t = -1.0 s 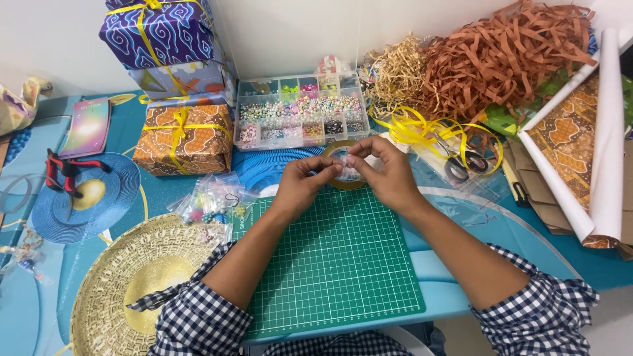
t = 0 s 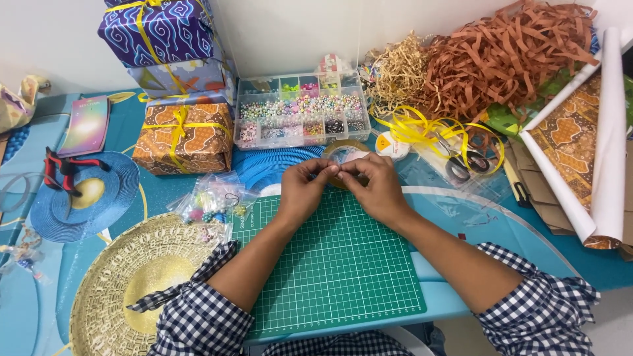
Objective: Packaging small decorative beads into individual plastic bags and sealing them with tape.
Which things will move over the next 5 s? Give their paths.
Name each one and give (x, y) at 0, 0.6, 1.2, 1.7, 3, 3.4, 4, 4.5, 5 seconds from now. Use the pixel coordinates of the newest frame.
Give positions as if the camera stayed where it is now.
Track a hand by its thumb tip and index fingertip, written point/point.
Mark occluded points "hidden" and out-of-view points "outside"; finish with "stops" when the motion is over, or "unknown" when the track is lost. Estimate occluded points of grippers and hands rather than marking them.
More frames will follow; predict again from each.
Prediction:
small clear plastic bag: (335, 169) (339, 170) (339, 164) (339, 169) (345, 168) (344, 166) (339, 164) (323, 158) (315, 149)
left hand: (338, 167)/(340, 164) (343, 168)/(340, 164) (335, 164)/(339, 162) (338, 166)/(338, 164) (345, 178)/(344, 173) (345, 177)/(344, 155) (343, 171)/(337, 153) (334, 162)/(325, 141) (328, 156)/(318, 135)
right hand: (344, 173)/(341, 170) (340, 177)/(338, 166) (344, 168)/(339, 161) (343, 167)/(342, 167) (348, 171)/(348, 165) (350, 168)/(352, 164) (351, 174)/(339, 167) (387, 134)/(376, 128) (363, 116)/(365, 112)

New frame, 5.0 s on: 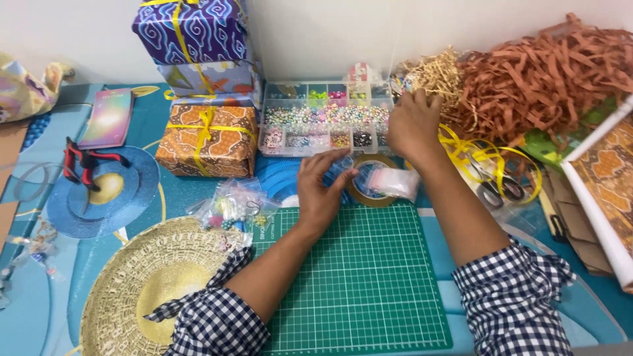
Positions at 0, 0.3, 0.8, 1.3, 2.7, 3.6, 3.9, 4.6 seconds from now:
right hand: (393, 131)/(394, 126) (396, 135)/(396, 132) (397, 130)/(397, 132) (394, 131)/(396, 134) (386, 145)/(396, 134) (392, 127)/(392, 132) (392, 127)/(392, 135) (395, 122)/(391, 127)

